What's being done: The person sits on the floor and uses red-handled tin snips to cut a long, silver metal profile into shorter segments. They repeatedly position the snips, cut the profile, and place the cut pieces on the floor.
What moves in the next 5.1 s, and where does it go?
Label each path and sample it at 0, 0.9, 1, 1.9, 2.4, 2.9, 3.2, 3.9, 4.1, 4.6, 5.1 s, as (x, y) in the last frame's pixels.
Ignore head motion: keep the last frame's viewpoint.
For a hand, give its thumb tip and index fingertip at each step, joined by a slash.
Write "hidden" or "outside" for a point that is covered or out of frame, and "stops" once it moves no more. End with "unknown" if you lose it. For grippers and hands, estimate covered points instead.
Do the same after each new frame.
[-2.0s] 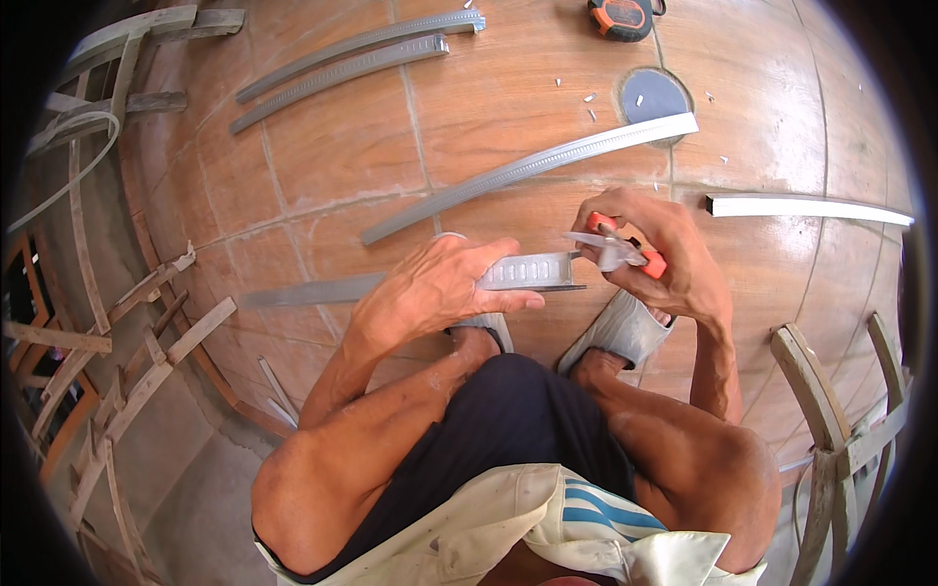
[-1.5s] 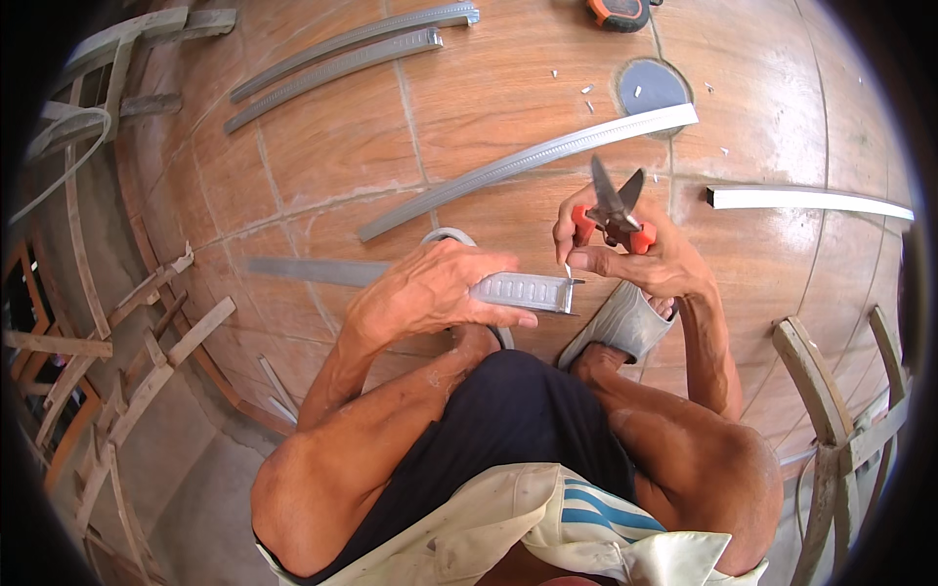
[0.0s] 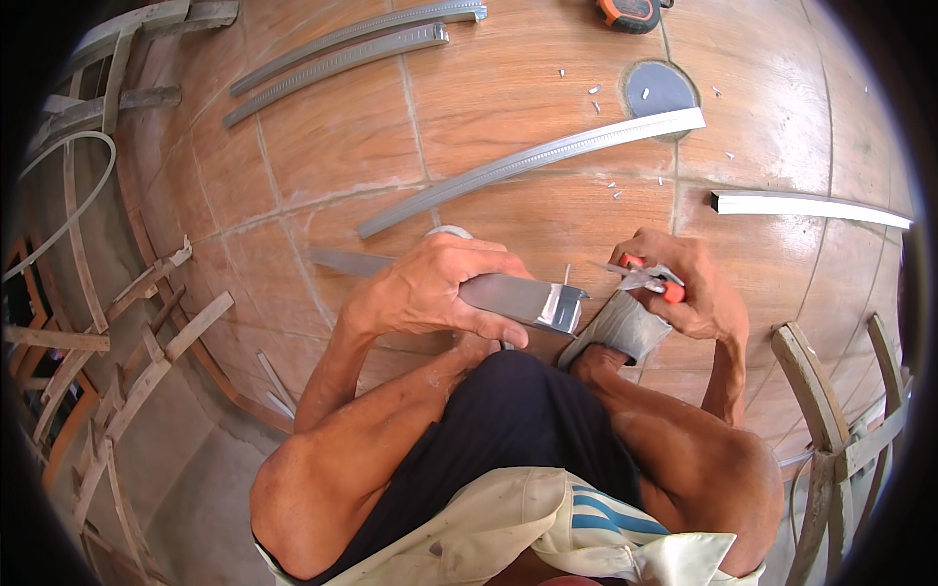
red-handled tin snips: (645, 277) (631, 296) (630, 296) (649, 281) (625, 257) (619, 255) (623, 260) (631, 260) (630, 259) (629, 256) (635, 241)
short silver metal profile: (437, 281) (403, 261) (403, 263) (435, 274) (481, 284) (475, 293) (476, 293) (461, 302) (460, 302) (462, 302) (453, 263)
left hand: (510, 350)/(521, 288) (472, 323)/(510, 271) (472, 321)/(508, 271) (527, 333)/(537, 273) (552, 294)/(549, 225) (560, 275)/(557, 220) (560, 293)/(554, 234) (579, 292)/(565, 229) (579, 291)/(564, 228) (580, 288)/(565, 230) (546, 249)/(542, 201)
right hand: (634, 293)/(620, 262) (642, 304)/(627, 272) (641, 303)/(627, 271) (618, 297)/(618, 287) (607, 274)/(602, 252) (602, 268)/(598, 256) (605, 271)/(601, 256) (614, 270)/(612, 256) (613, 268)/(611, 254) (616, 268)/(616, 265) (616, 254)/(615, 244)

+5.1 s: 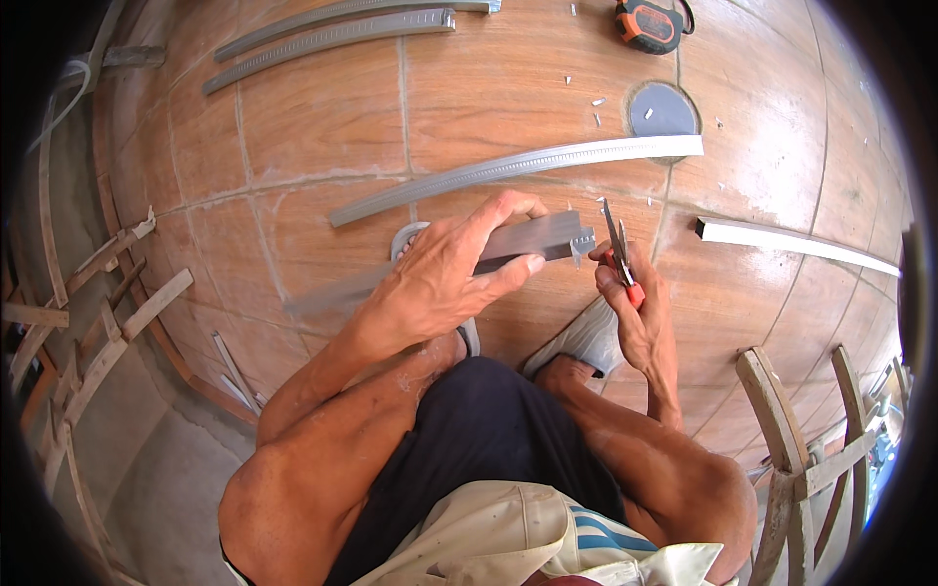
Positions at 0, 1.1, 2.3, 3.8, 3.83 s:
red-handled tin snips: (621, 261) (606, 270) (600, 275) (608, 238) (611, 238)
short silver metal profile: (437, 267) (451, 300) (464, 292) (303, 110) (306, 109)
left hand: (538, 263)/(537, 211) (559, 259)/(551, 229) (564, 269)/(550, 238) (410, 88)/(412, 60) (409, 83)/(410, 55)
right hand: (602, 272)/(600, 260) (586, 284)/(585, 272) (586, 284)/(591, 289) (592, 243)/(593, 246) (593, 241)/(594, 244)

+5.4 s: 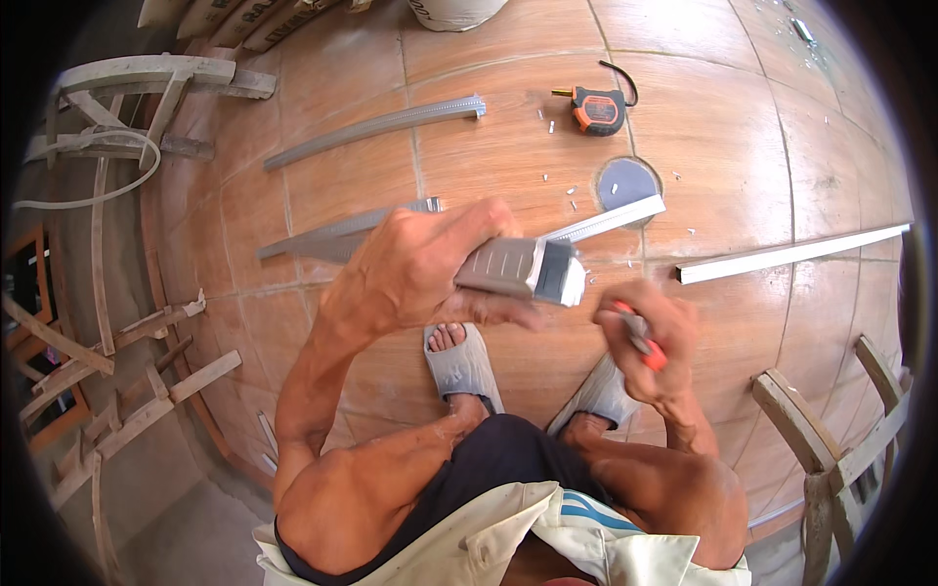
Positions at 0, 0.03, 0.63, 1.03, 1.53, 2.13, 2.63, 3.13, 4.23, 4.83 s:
red-handled tin snips: (636, 334) (604, 318) (634, 331) (617, 334) (607, 333) (652, 303) (626, 325) (626, 315) (621, 281) (597, 306)
short silver metal profile: (425, 256) (421, 267) (430, 290) (431, 294) (442, 297) (453, 288) (451, 286) (447, 288) (375, 245) (375, 245)
short silver metal profile: (372, 126) (372, 126) (372, 126) (372, 126) (372, 126) (372, 126) (372, 126) (372, 126) (441, 171) (469, 207)
left hand: (525, 328)/(501, 232) (523, 332)/(501, 238) (514, 359)/(503, 273) (517, 355)/(510, 264) (538, 347)/(511, 271) (527, 305)/(511, 245) (503, 285)/(488, 242) (507, 293)/(484, 246) (497, 196)/(488, 153) (533, 242)/(523, 188)
right hand: (595, 324)/(598, 311) (589, 325)/(591, 311) (569, 328)/(576, 327) (565, 329)/(573, 326) (564, 331)/(569, 326) (613, 299)/(602, 315) (586, 326)/(597, 338) (584, 316)/(589, 334) (594, 286)/(595, 299) (575, 310)/(581, 313)

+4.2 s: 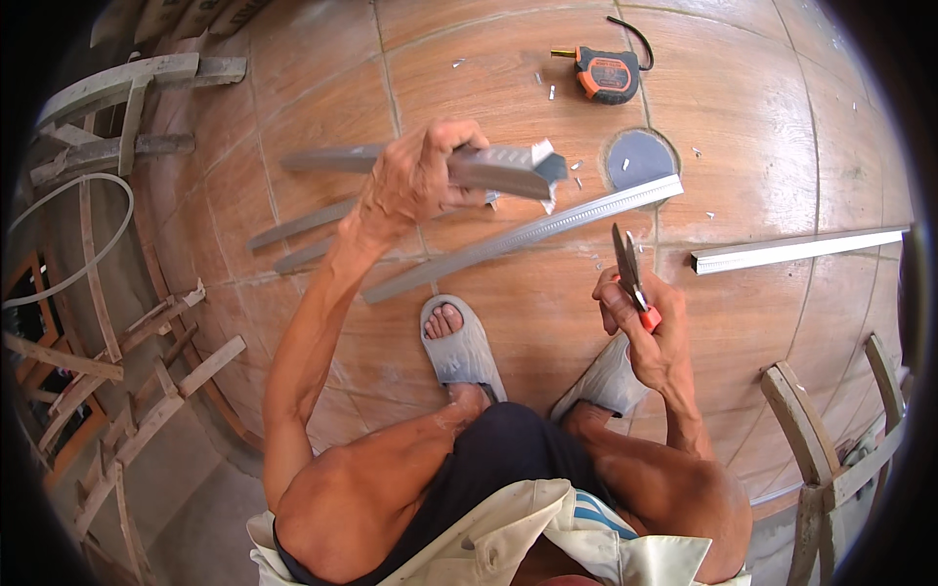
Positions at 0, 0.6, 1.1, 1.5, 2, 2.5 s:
red-handled tin snips: (635, 284) (606, 316) (606, 317) (637, 331) (664, 319) (653, 386)
short silver metal profile: (418, 164) (441, 222) (436, 252) (410, 241) (440, 267) (421, 252)
left hand: (493, 180)/(478, 132) (532, 247)/(519, 187) (530, 273)/(520, 220) (529, 258)/(536, 235) (518, 311)/(512, 230) (513, 318)/(522, 249)
right hand: (604, 290)/(605, 301) (580, 320)/(587, 322) (578, 323)/(591, 329) (596, 325)/(599, 338) (626, 316)/(627, 313) (609, 360)/(611, 354)

